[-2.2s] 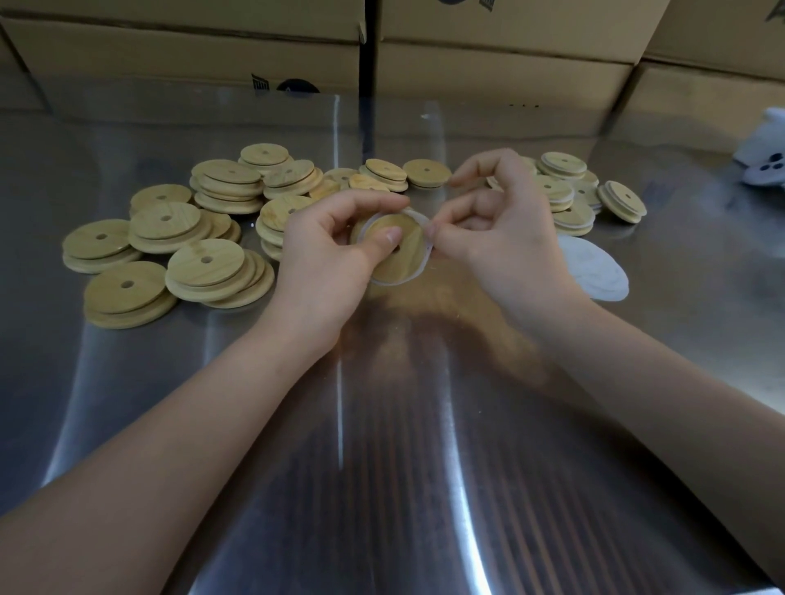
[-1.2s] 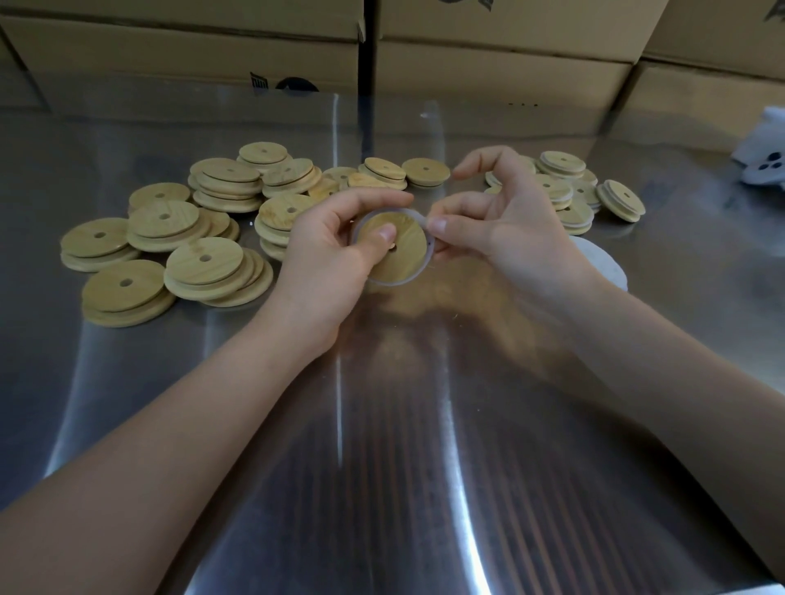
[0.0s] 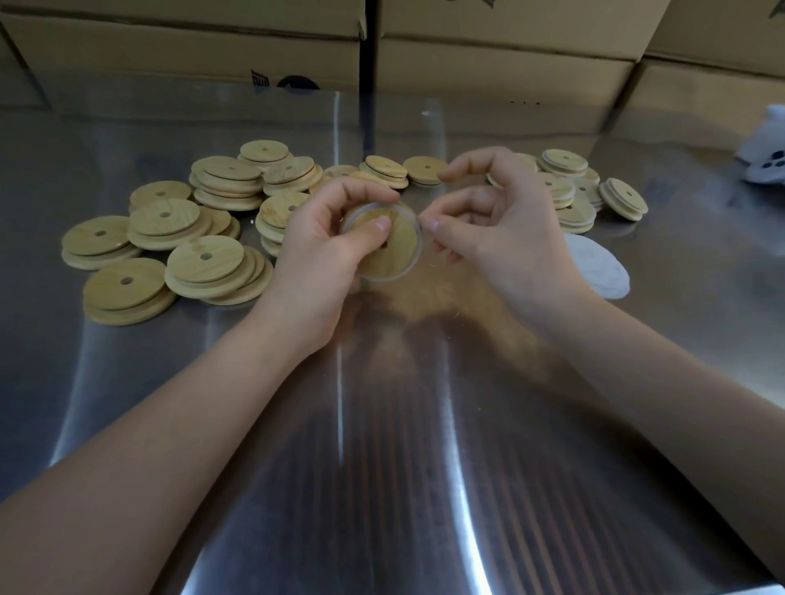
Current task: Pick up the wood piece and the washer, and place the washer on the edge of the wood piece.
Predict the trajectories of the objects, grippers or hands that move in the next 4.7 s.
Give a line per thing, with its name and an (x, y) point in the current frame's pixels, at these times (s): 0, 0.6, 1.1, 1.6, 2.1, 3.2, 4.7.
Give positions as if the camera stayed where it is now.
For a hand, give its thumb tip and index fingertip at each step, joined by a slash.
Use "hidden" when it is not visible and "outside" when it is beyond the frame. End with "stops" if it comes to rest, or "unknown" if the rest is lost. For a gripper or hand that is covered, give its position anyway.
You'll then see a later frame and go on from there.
round wooden lid: (381, 242) (372, 241) (382, 247) (381, 252) (396, 234) hidden (518, 185)
left hand: (390, 227)/(396, 202) (371, 219)/(377, 198) (376, 213)/(388, 199) (362, 217)/(383, 204) (363, 214)/(388, 189) (387, 233)/(405, 214) (369, 264)/(378, 230)
right hand: (424, 221)/(447, 181) (420, 231)/(426, 187) (398, 244)/(399, 214) (401, 245)/(392, 216) (417, 228)/(410, 200) (503, 210)/(508, 190) (472, 228)/(458, 206)

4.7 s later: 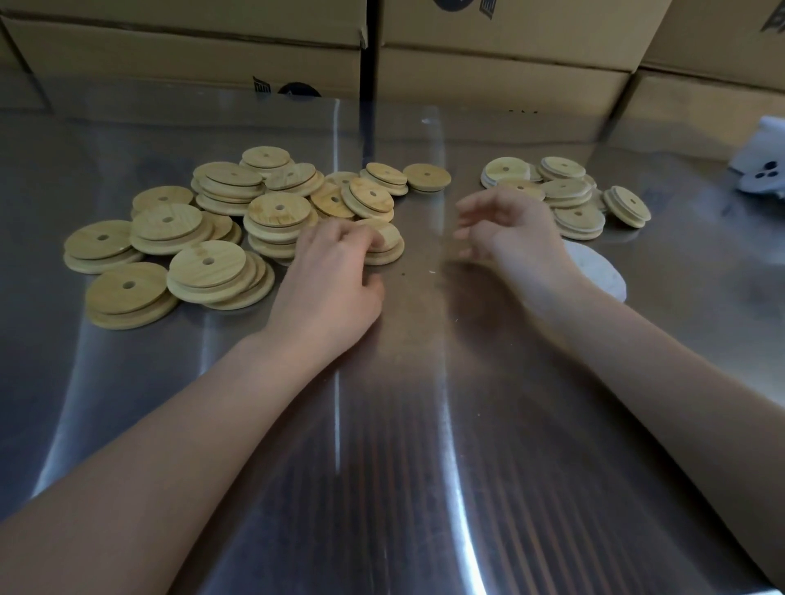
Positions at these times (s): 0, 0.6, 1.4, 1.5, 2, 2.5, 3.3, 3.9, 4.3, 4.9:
round wooden lid: (379, 242) (385, 244) (372, 231) (378, 233) (382, 237) (383, 242) (380, 237) (390, 245) (408, 251) (412, 250)
translucent white ring washer: hidden hidden hidden hidden hidden hidden (487, 202) (410, 247) stops
left hand: (369, 270)/(378, 236) (377, 265)/(377, 226) (382, 237)/(345, 177) (381, 243)/(342, 178) (385, 246)/(374, 200) (387, 250)/(380, 209) (374, 228)/(365, 211) (376, 193)/(396, 199) (400, 239)/(414, 192) (401, 239)/(420, 208)
right hand: (471, 235)/(457, 213) (410, 269)/(399, 218) (434, 249)/(408, 207) (451, 238)/(421, 209) (548, 235)/(530, 229) (542, 241)/(535, 245) (510, 179)/(508, 174) (426, 218)/(427, 220) (427, 218)/(426, 221) (435, 213)/(435, 215)

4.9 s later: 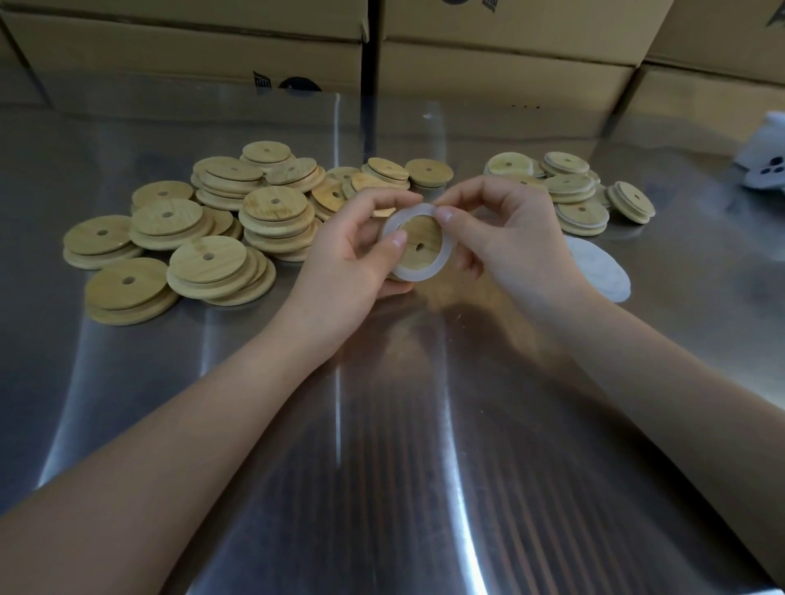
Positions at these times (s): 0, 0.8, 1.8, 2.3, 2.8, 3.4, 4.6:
round wooden lid: (415, 245) (410, 239) (413, 245) (404, 241) (398, 233) (393, 253) (398, 251)
translucent white ring washer: (417, 243) (413, 242) (415, 243) (404, 240) (400, 232) (398, 254) (402, 251)
left hand: (403, 234)/(423, 202) (391, 224)/(423, 193) (395, 231)/(419, 204) (399, 228)/(403, 210) (383, 223)/(387, 200) (412, 241)/(408, 204) (401, 236)/(418, 208)
right hand: (438, 208)/(438, 210) (440, 214)/(442, 219) (442, 219)/(444, 227) (432, 230)/(430, 220) (435, 229)/(440, 217) (426, 237)/(434, 205) (432, 227)/(451, 196)

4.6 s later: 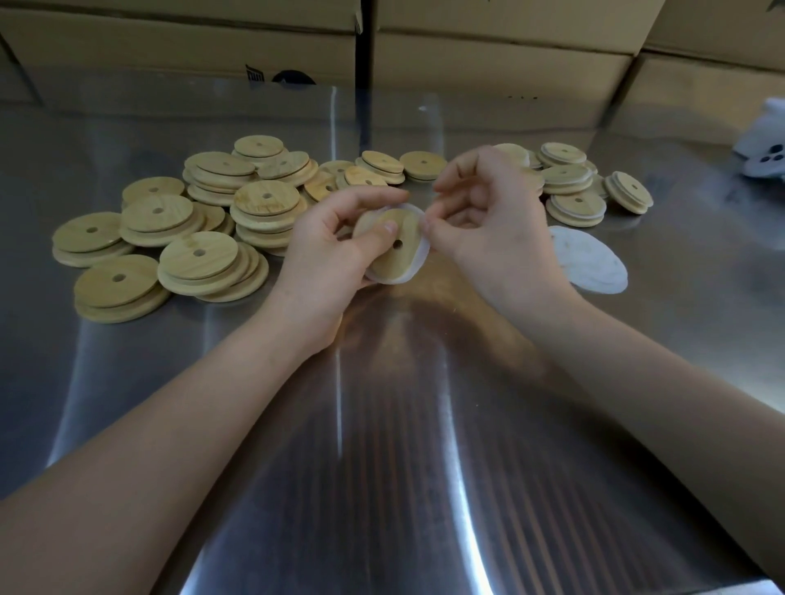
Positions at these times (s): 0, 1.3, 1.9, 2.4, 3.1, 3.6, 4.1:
round wooden lid: (391, 244) (394, 245) (391, 247) (386, 247) (395, 252) (392, 253) (389, 228)
translucent white ring washer: (395, 244) (397, 245) (393, 246) (389, 247) (397, 251) (395, 252) (390, 228)
left hand: (394, 229)/(411, 200) (401, 230)/(403, 205) (388, 232)/(408, 196) (396, 234)/(396, 199) (395, 235)/(414, 200) (396, 235)/(411, 208) (393, 240)/(404, 184)

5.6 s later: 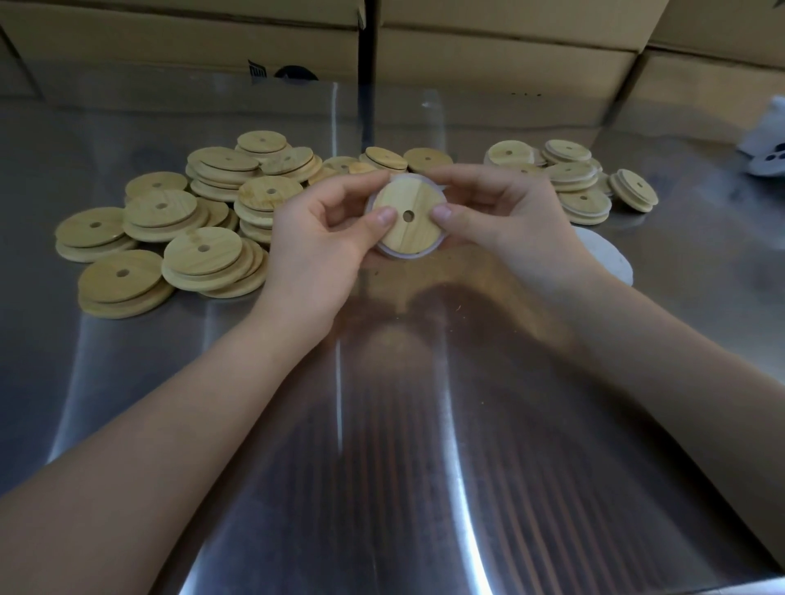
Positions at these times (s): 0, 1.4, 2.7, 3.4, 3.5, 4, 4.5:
round wooden lid: (408, 216) (406, 213) (427, 194) (540, 167) (541, 166) stops
translucent white ring washer: (408, 217) (405, 214) (426, 197) (540, 170) stops
round wooden lid: (270, 198) (270, 198) (270, 198) (270, 198) (270, 198) (270, 198) (288, 196)
left hand: (391, 213)/(394, 175) (384, 220)/(375, 193) (382, 223)/(387, 205) (381, 229)/(398, 220) (382, 230)/(399, 224) (381, 235)/(404, 225) (319, 214)/(304, 167)
right hand: (433, 211)/(422, 177) (421, 222)/(417, 181) (447, 195)/(442, 188) (553, 172)/(547, 162) (554, 177)/(547, 163) (549, 193)/(549, 167) (524, 197)/(508, 178)

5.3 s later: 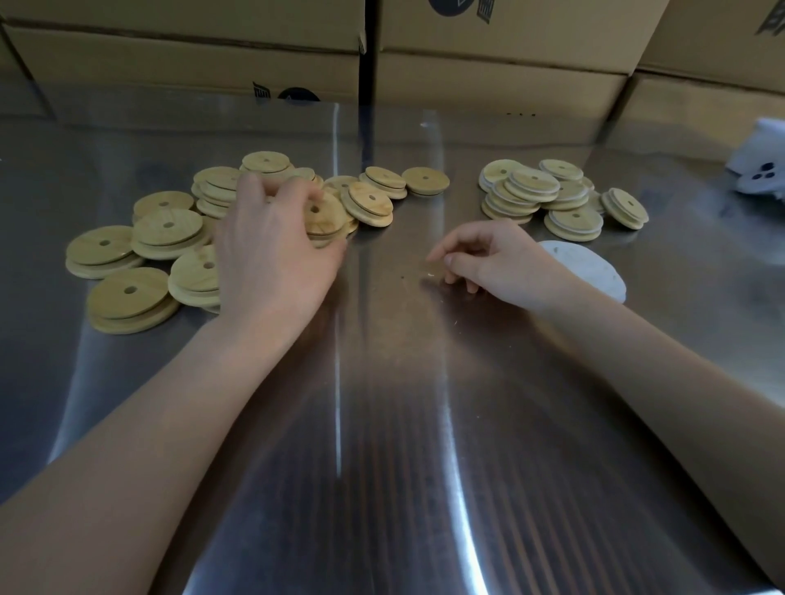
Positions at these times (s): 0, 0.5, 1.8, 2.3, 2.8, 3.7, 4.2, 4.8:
round wooden lid: (318, 216) (415, 239) (384, 241) (385, 246) (387, 255) (391, 253) (412, 258) (415, 255)
translucent white ring washer: hidden hidden hidden hidden (510, 249) (449, 235) (413, 255) (416, 250)
left hand: (344, 236)/(316, 191) (441, 272)/(416, 204) (412, 265)/(398, 213) (417, 274)/(398, 213) (414, 293)/(396, 225) (389, 224)/(398, 208) (415, 252)/(425, 203) (411, 248)/(427, 207)
right hand: (446, 257)/(428, 261) (446, 258)/(430, 263) (538, 253)/(515, 245) (547, 245)/(511, 244) (521, 217)/(500, 214) (472, 208)/(471, 208) (433, 224)/(428, 224) (438, 224)/(435, 211)

